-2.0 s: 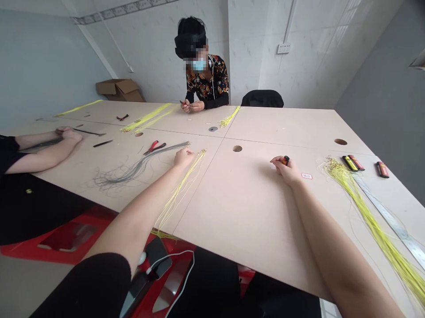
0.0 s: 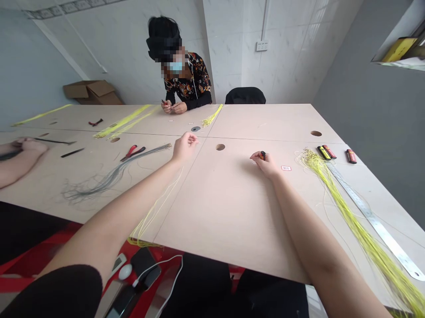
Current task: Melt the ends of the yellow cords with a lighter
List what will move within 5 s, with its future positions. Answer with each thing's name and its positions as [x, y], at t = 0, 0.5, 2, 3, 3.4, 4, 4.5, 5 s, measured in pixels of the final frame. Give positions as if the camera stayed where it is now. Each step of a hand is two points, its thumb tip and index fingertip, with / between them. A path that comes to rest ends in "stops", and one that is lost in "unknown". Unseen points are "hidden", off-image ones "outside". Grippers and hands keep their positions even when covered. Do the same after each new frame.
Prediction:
black and orange lighter: [262, 155] [261, 156] [251, 164] [255, 158] [263, 155] [261, 157] [257, 158] [257, 158]
thin yellow cord: [166, 190] [239, 163] [240, 165] [244, 164] [247, 162] [246, 161] [245, 164] [244, 163]
left hand: [197, 142]/[196, 140] [237, 162]/[237, 163] [240, 165]/[239, 164] [241, 168]/[241, 170] [242, 167]/[241, 170] [244, 166]/[241, 167] stops
right hand: [252, 158]/[251, 159] [252, 159]/[250, 160] [242, 168]/[243, 170] [243, 162]/[247, 164] [250, 157]/[253, 159] [247, 160]/[250, 161] [244, 162]/[246, 163] [244, 162]/[246, 163]

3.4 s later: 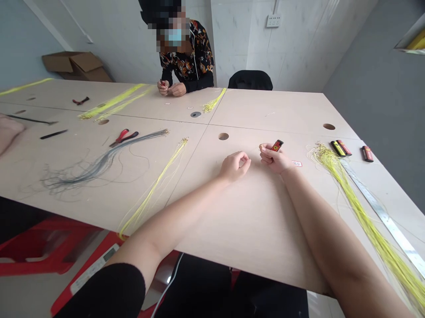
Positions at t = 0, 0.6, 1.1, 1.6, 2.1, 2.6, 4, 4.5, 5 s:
black and orange lighter: [276, 148] [272, 150] [268, 151] [268, 151] [266, 151] [264, 152] stops
right hand: [260, 150]/[263, 152] [257, 153]/[258, 154] [253, 155]/[255, 156] [253, 155]/[254, 155] [251, 154]/[253, 156] [249, 156]/[252, 158] [250, 157]/[251, 158] [249, 159]/[251, 159] [252, 160]/[253, 158]

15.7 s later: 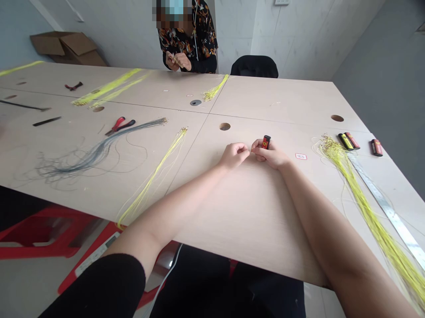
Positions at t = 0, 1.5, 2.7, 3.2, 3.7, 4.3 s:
black and orange lighter: [265, 144] [264, 144] [252, 152] [250, 152] [252, 148] [252, 153]
thin yellow cord: [250, 151] [250, 151] [243, 143] stops
left hand: [249, 152]/[245, 157] [247, 151]/[246, 156] [242, 138]/[241, 146] [245, 139]/[244, 147] stops
right hand: [251, 151]/[255, 150] [252, 152]/[254, 150] [249, 140]/[250, 155] [249, 141]/[250, 158] [253, 136]/[249, 157] [249, 142]/[252, 159]

